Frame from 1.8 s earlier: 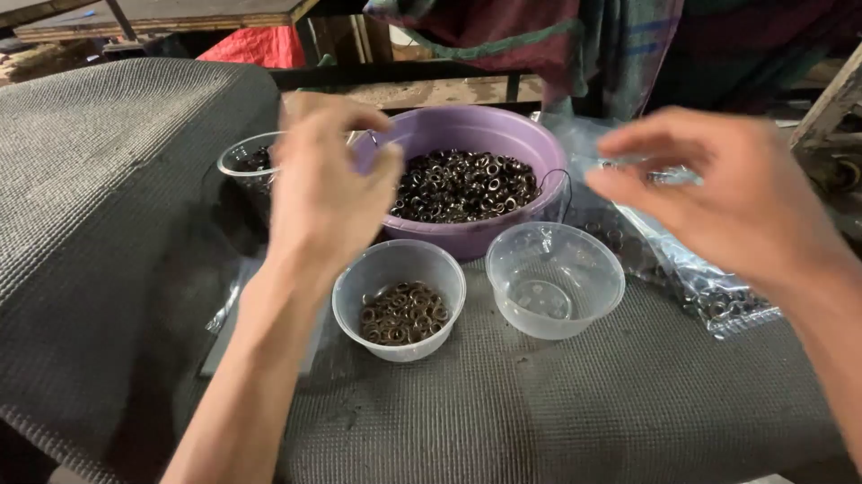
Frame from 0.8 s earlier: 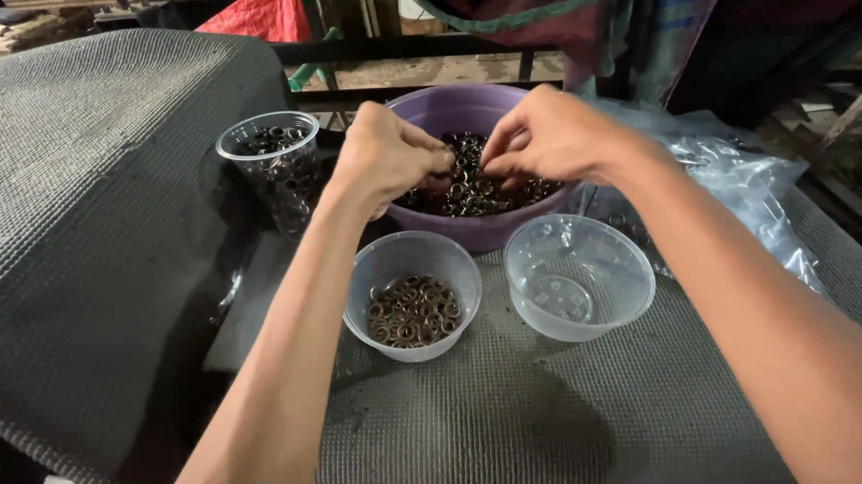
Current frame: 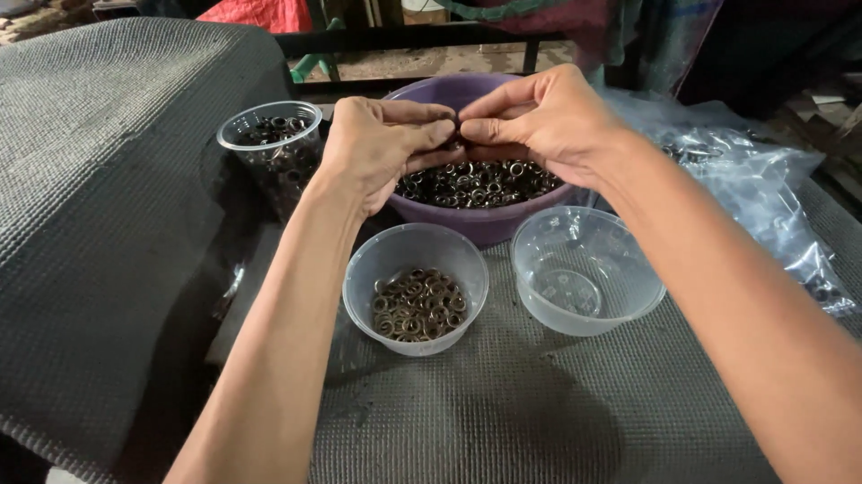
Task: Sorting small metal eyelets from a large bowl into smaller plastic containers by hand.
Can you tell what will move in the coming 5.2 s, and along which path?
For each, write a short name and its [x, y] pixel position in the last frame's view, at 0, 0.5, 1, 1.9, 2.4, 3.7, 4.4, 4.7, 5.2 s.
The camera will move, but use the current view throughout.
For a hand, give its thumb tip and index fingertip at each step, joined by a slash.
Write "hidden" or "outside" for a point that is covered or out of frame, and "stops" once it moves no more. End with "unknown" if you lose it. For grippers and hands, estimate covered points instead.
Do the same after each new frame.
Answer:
dark metal eyelet: hidden hidden hidden [496, 128] [515, 124] [542, 283] stops
small dark metal eyelet: hidden hidden hidden hidden hidden [520, 144] [559, 277] stops
left hand: [455, 126]/[452, 119] [456, 134]/[454, 117] [463, 145]/[477, 125] [488, 125]/[484, 112] [498, 158]/[473, 125] [517, 133]/[526, 124] [545, 172]/[537, 152] [559, 168]/[566, 144] [529, 174]/[532, 169]
right hand: [464, 133]/[461, 117] [492, 136]/[476, 111] [490, 128]/[491, 110] [510, 129]/[508, 108] [516, 139]/[521, 110] [531, 130]/[539, 110] [567, 155]/[554, 135] [548, 155]/[555, 140] [538, 170]/[528, 139]

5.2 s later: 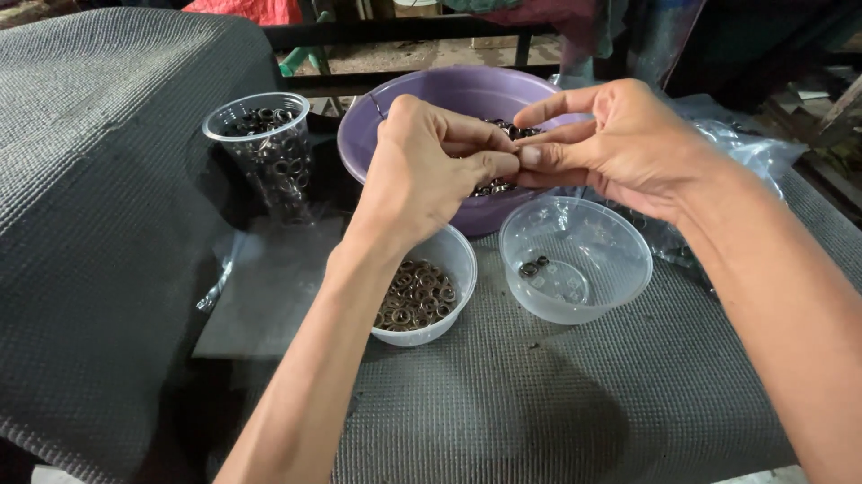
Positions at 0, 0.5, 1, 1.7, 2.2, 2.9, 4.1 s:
dark metal eyelet: hidden [516, 148] [546, 149] [572, 183] [560, 171] [584, 294] [584, 294]
left hand: [515, 161]/[518, 155] [507, 123]/[512, 133] [503, 146]/[499, 121] [513, 150]/[506, 133] [568, 183]/[565, 163] [418, 196]/[432, 162] [444, 153]/[453, 141]
right hand: [524, 158]/[514, 127] [524, 153]/[523, 132] [555, 159]/[545, 141] [579, 192]/[571, 176] [569, 175]/[559, 167] [476, 186]/[458, 180] [467, 153]/[451, 148]

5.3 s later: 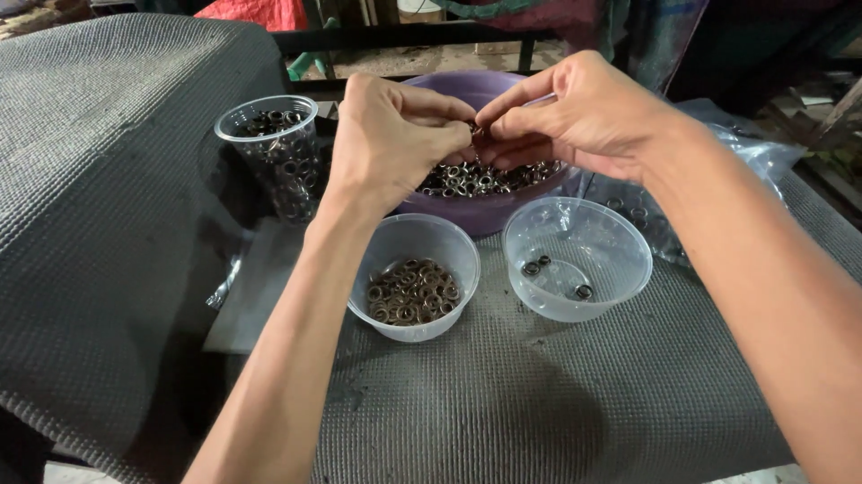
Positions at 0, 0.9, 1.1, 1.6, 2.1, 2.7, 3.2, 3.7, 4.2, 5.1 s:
small dark metal eyelet: [474, 130] [480, 126] [486, 124] [493, 123] [488, 133] [557, 210] [563, 209] [566, 206] [597, 271] [597, 271]
shiny metal eyelet ring: [483, 130] [523, 153] [529, 161] [540, 156] [535, 157] [595, 181] [590, 194] [595, 200] [590, 202] hidden
left hand: [469, 132]/[482, 122] [485, 121]/[483, 122] [492, 119]/[488, 121] [493, 125]/[499, 109] [485, 139]/[455, 61] [546, 206]/[576, 201] [548, 209]/[574, 211] [552, 207]/[576, 211] [499, 162]/[510, 143] [327, 154]/[248, 114]
right hand: [490, 131]/[474, 128] [526, 157]/[530, 154] [533, 167]/[527, 155] [548, 164]/[533, 148] [544, 158]/[538, 151] [601, 187]/[591, 180] [597, 193]/[589, 191] [605, 202]/[588, 196] [600, 209]/[591, 203] [485, 265]/[500, 229]

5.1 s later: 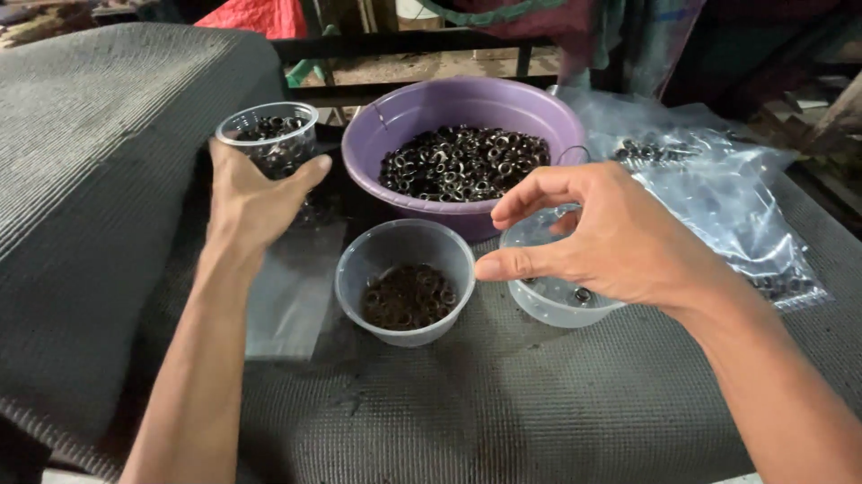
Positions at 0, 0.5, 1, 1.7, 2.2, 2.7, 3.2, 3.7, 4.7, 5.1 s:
tall clear plastic cup: [273, 157] [271, 124] [284, 134] [387, 207] [507, 240] [538, 236] [562, 240] [580, 246] [577, 228] [582, 224]
small clear plastic bowl: [405, 281] [405, 281] [407, 281] [689, 165] [722, 173] [722, 179] [715, 183] [714, 189] [724, 188] [727, 187]
left hand: [324, 161]/[246, 121] [318, 104]/[234, 72] [332, 119]/[249, 89] [454, 216]/[372, 145] [547, 300]/[508, 222] [553, 303]/[513, 246] [553, 328]/[521, 234] [564, 320]/[554, 215] [575, 279]/[644, 31] [581, 268]/outside
right hand: [478, 270]/[494, 235] [392, 392]/[457, 226] [374, 361]/[425, 234] [656, 184]/[735, 73] [694, 185]/[783, 90] [695, 194]/[781, 99] [686, 198]/[770, 106] [679, 208]/[768, 116] [686, 206]/[783, 112] [692, 203]/[788, 107]

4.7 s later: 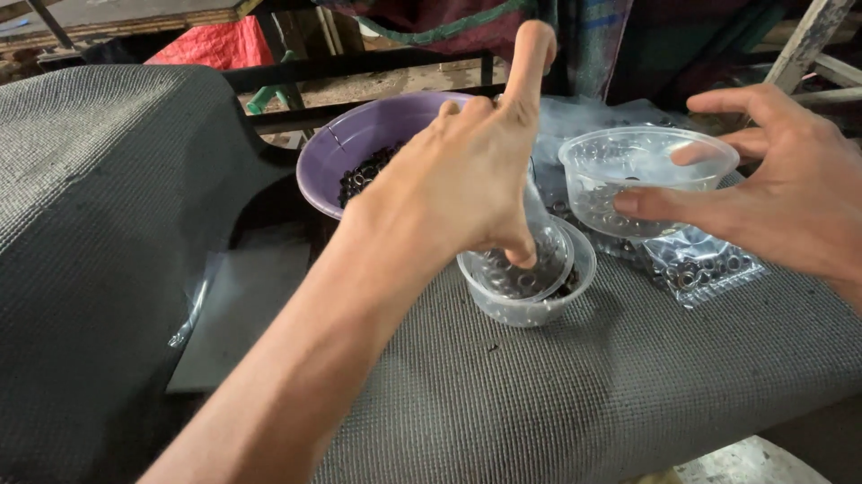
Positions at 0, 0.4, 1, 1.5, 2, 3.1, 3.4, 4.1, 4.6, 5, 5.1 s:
tall clear plastic cup: [513, 229] [511, 224] [511, 222] [507, 229] [508, 227] [499, 204] [495, 192] [479, 182] [339, 133] [294, 216] [294, 216]
small clear plastic bowl: [645, 179] [647, 178] [637, 177] [613, 179] [602, 172] [625, 152] [631, 149] [627, 153] [554, 79] [363, 51] [350, 62]
left hand: [517, 277]/[544, 44] [518, 266]/outside [523, 262]/[567, 29] [525, 259]/[519, 102] [546, 270]/[507, 164] [541, 238]/[490, 156] [532, 233]/[480, 130] [513, 210]/[432, 125] [345, 163]/[277, 155] [327, 259]/[266, 193] [327, 263]/[263, 195]
right hand: [616, 198]/[693, 104] [619, 195]/[696, 100] [606, 193]/[682, 103] [583, 206]/[657, 114] [576, 205]/[647, 108] [597, 172]/[679, 78] [602, 170]/[687, 75] [602, 177]/[679, 84] [520, 142]/outside [356, 158]/outside [353, 176]/outside

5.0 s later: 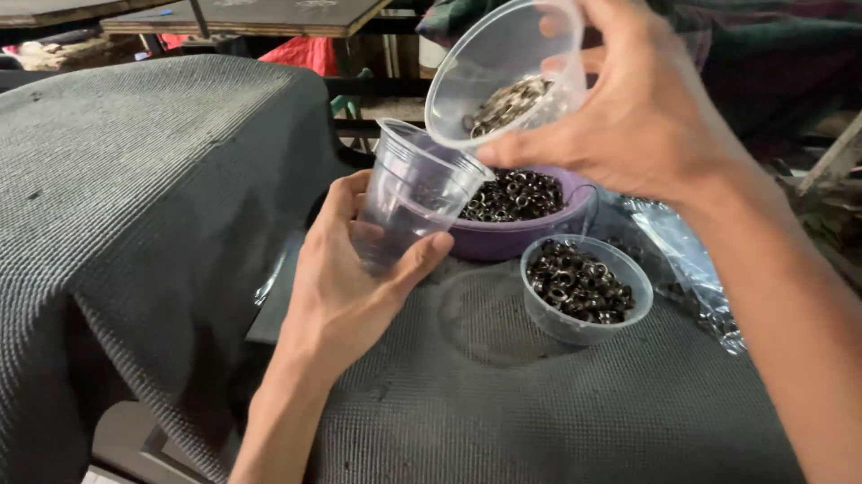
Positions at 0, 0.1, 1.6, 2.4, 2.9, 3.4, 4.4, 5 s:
tall clear plastic cup: [415, 199] [413, 199] [380, 229] [320, 226] [317, 215] [318, 216] [339, 211] [339, 211]
small clear plastic bowl: [508, 78] [495, 85] [444, 121] [450, 262] [444, 280] [438, 279] [454, 278] [454, 278]
left hand: [445, 236]/[386, 178] [443, 239]/[381, 180] [414, 255]/[359, 215] [364, 251]/[301, 202] [356, 239]/[301, 192] [367, 257]/[296, 214] [453, 292]/[392, 247] [491, 219]/[492, 219]
right hand: [485, 159]/[533, 9] [475, 174]/[502, 4] [428, 212]/[474, 61] [423, 344]/[485, 204] [414, 331]/[475, 269] [412, 337]/[454, 292] [551, 308]/[582, 241] [600, 269]/[591, 255]

